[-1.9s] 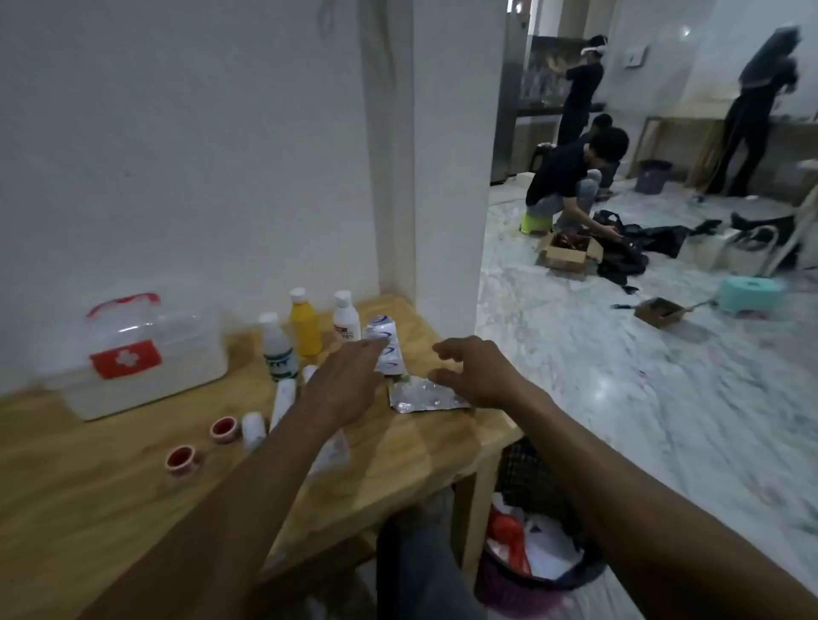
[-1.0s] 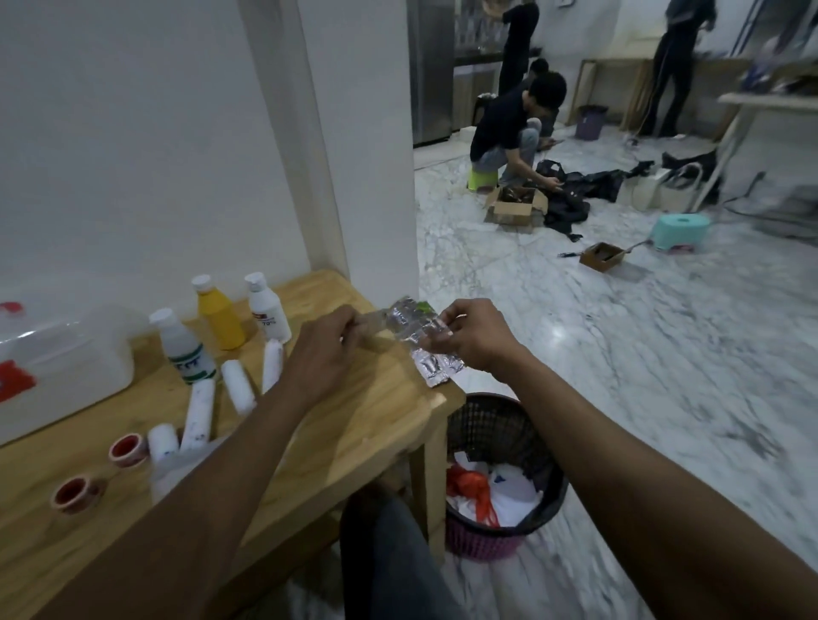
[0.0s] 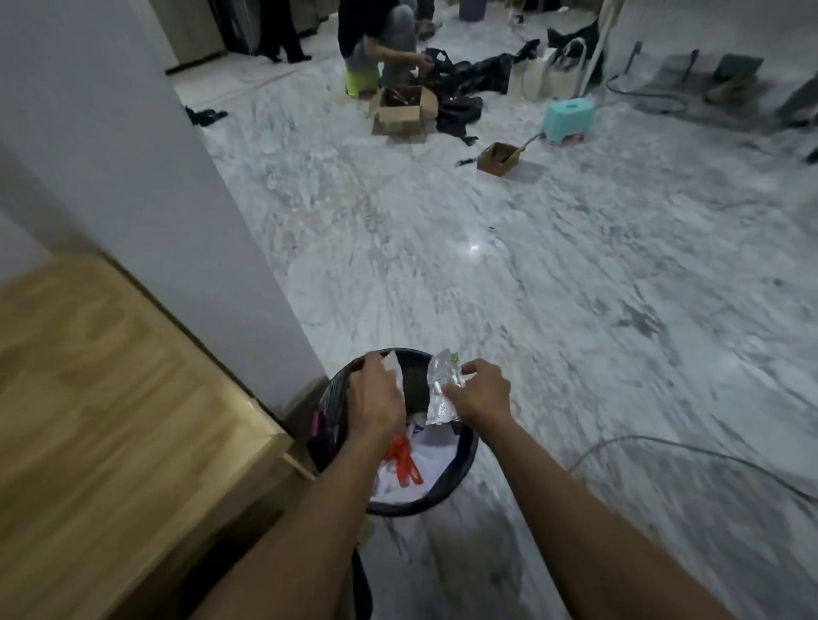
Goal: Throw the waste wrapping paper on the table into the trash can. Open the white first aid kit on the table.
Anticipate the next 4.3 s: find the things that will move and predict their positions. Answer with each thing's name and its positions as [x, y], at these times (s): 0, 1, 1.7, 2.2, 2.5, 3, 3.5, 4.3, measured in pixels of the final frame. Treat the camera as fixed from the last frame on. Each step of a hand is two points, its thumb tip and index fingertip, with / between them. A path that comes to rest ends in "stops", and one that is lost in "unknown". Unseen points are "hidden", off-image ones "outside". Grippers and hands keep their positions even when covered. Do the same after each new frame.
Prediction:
white and blue wrapper: [394, 372] [365, 532] hidden hidden hidden hidden hidden hidden
silver foil wrapper: [442, 387] [417, 497] hidden hidden hidden hidden hidden hidden
left hand: [383, 373]/[380, 365] [370, 308]/[342, 283] unknown
right hand: [449, 388]/[462, 380] [407, 296]/[433, 275] unknown

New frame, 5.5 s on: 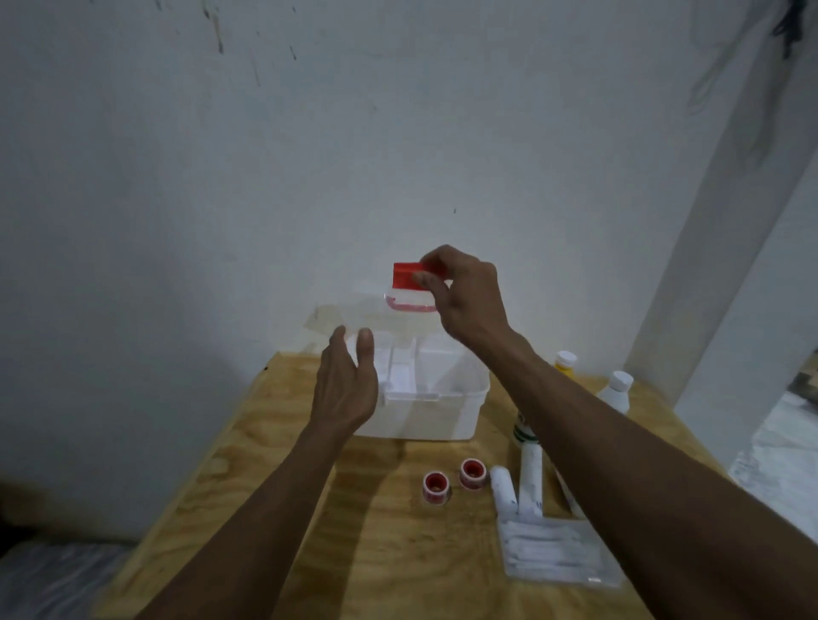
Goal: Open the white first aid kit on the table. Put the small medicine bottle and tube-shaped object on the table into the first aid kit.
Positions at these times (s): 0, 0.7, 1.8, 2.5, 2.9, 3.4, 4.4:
clear plastic pack of swabs: [557, 551] [557, 551] [557, 551] [544, 548] [544, 555] [463, 336] [436, 390]
left hand: [367, 331]/[346, 325] [403, 349]/[369, 326] [397, 350]/[371, 334] [398, 351]/[372, 340] [397, 354]/[373, 343] [396, 355]/[377, 342] [391, 358]/[379, 343]
right hand: [419, 273]/[423, 265] [423, 225]/[434, 217] [475, 297]/[472, 288] [554, 591]/[504, 501] [534, 584]/[497, 498] [440, 314]/[470, 285] [422, 373]/[438, 363]

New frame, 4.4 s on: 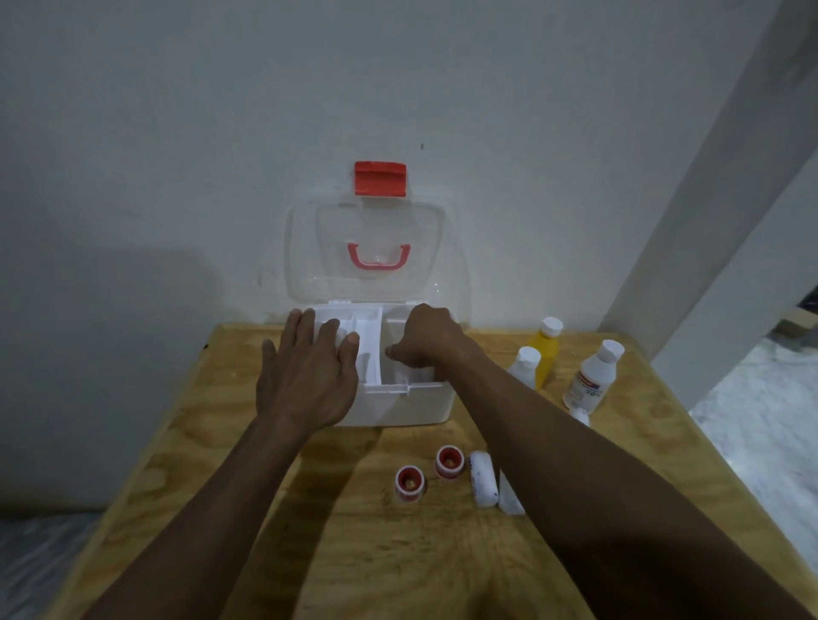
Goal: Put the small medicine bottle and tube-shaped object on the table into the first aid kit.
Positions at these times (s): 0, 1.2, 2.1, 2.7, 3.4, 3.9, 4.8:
red and white tape roll: [410, 482] [410, 482] [410, 482] [411, 483] [306, 317] [316, 326] hidden
red and white tape roll: [450, 460] [450, 460] [450, 460] [446, 462] [351, 308] [334, 318] [339, 323]
left hand: [352, 340]/[336, 318] [353, 337]/[336, 318] [392, 407]/[381, 380] [416, 493]/[420, 479] [314, 323]/[308, 315] [317, 329]/[315, 315] [345, 351]/[341, 329]
right hand: [389, 349]/[408, 335] [372, 300]/[383, 322] [455, 395]/[451, 387] [440, 463]/[445, 464] [342, 307]/[350, 307] [328, 321]/[332, 312] [422, 329]/[404, 318]

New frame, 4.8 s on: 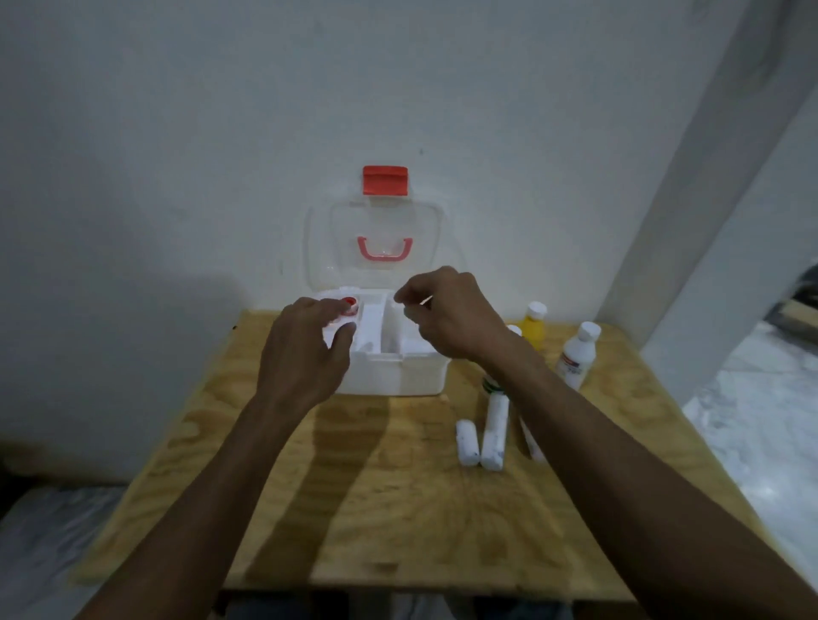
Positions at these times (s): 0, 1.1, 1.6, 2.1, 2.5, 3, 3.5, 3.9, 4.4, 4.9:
short white gauze roll: [468, 442] [468, 460] [390, 401] [329, 323] [342, 340] [340, 339] [332, 334] stops
long white gauze roll: [495, 431] [497, 443] [451, 399] [371, 307] [366, 328] stops
long white gauze roll: [532, 442] [532, 442] [532, 442] [532, 442] [532, 442] [532, 442] [532, 442] [532, 442] [545, 427] [529, 406]
long white gauze roll: [565, 410] [565, 410] [565, 410] [565, 410] [565, 410] [565, 410] [565, 410] [568, 428] [564, 429] [562, 406]
left hand: [349, 321]/[347, 304] [478, 447]/[471, 440] [397, 402]/[395, 385] [335, 317]/[330, 304] [346, 328]/[333, 307] [345, 319]/[331, 303] [432, 346]/[422, 339] [542, 405]/[520, 410] [547, 415]/[535, 441] [537, 403]/[529, 386]
right hand: [415, 305]/[401, 296] [491, 431]/[498, 406] [442, 388]/[455, 359] [366, 301]/[382, 282] [371, 316]/[380, 301] [372, 312]/[384, 295] [479, 330]/[482, 324] [570, 397]/[581, 398] [566, 408]/[573, 413] [562, 393]/[554, 368]

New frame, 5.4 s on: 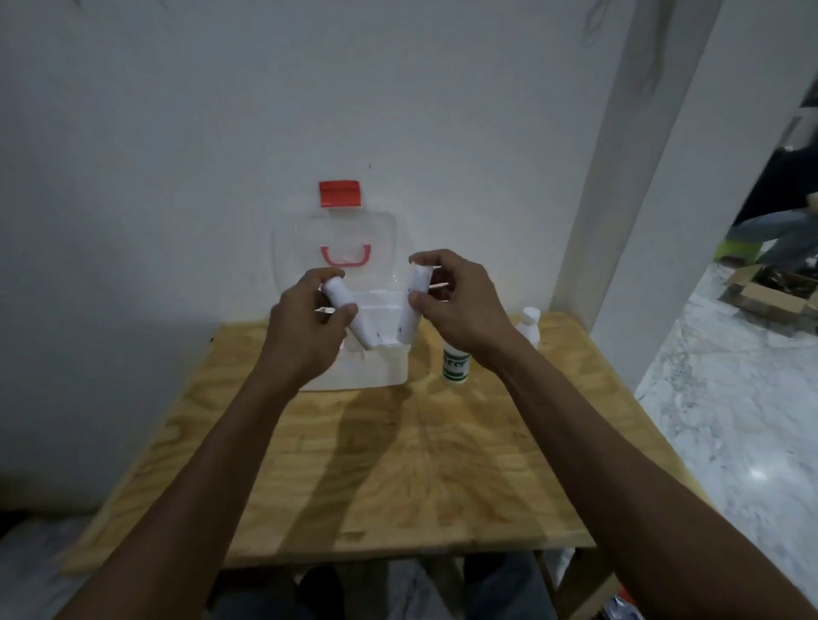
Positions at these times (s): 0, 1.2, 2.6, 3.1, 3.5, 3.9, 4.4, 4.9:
long white gauze roll: [350, 313] [354, 340] hidden [352, 337] stops
long white gauze roll: [414, 303] [371, 340] hidden [370, 340] stops
white bottle with green label: [456, 362] [456, 362] [456, 362] [465, 346] [470, 354] [388, 278] [359, 301] [366, 319]
white bottle with red label: [528, 326] [528, 326] [528, 326] [525, 342] [528, 345] [455, 274] [390, 307] [388, 328]
left hand: [356, 306]/[343, 274] [339, 331]/[356, 324] [420, 303]/[414, 285] [470, 334]/[464, 309] [468, 336]/[470, 322] [388, 255]/[382, 234] [361, 283]/[357, 266] [369, 316]/[367, 297]
right hand: [414, 294]/[414, 259] [379, 337]/[366, 311] [481, 261]/[470, 250] [520, 325]/[527, 305] [532, 323]/[535, 311] [459, 250]/[465, 231] [384, 292]/[386, 273] [384, 319]/[387, 295]

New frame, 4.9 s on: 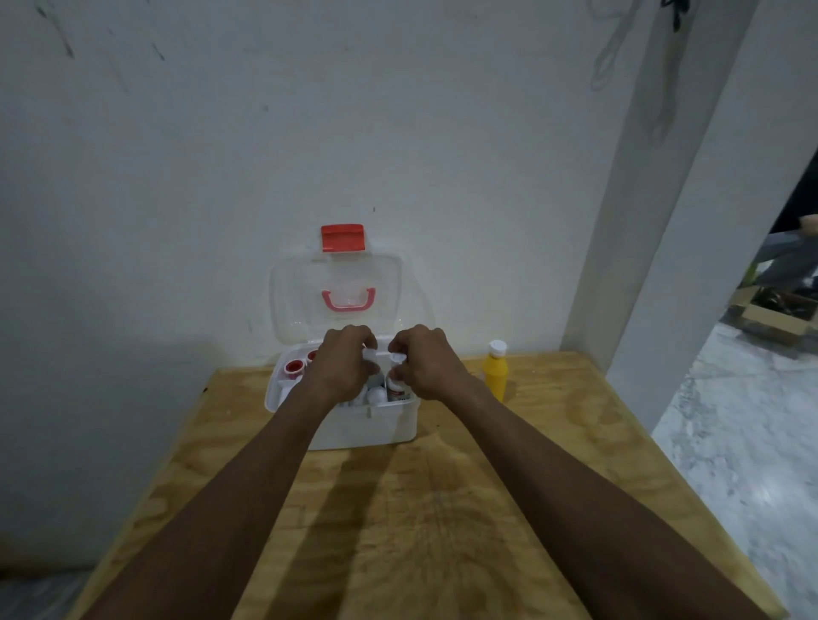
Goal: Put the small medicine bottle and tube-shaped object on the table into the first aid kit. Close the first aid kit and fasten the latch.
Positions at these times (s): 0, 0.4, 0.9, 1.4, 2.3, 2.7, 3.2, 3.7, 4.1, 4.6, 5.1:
yellow bottle with white cap: [496, 371] [496, 371] [491, 398] [464, 358] [383, 354] [385, 358] [384, 355] [384, 355] [384, 355] [384, 355] hidden
left hand: [376, 367]/[372, 346] [371, 366]/[368, 341] [333, 366]/[321, 361] [328, 373]/[325, 367] [327, 375]/[323, 364] [327, 375]/[323, 364] [325, 375]/[323, 365] [324, 376]/[324, 363] [325, 375]/[324, 365] [320, 368]/[298, 345] [289, 358]/[299, 346]
right hand: [392, 371]/[394, 344] [399, 369]/[393, 339] [478, 346]/[471, 327] [474, 322]/[466, 307] [379, 345]/[375, 314] [376, 345]/[378, 318] [370, 254]/[372, 229] [353, 233]/[366, 229] [353, 234]/[358, 237] [358, 254]/[359, 257] [362, 380]/[356, 371]

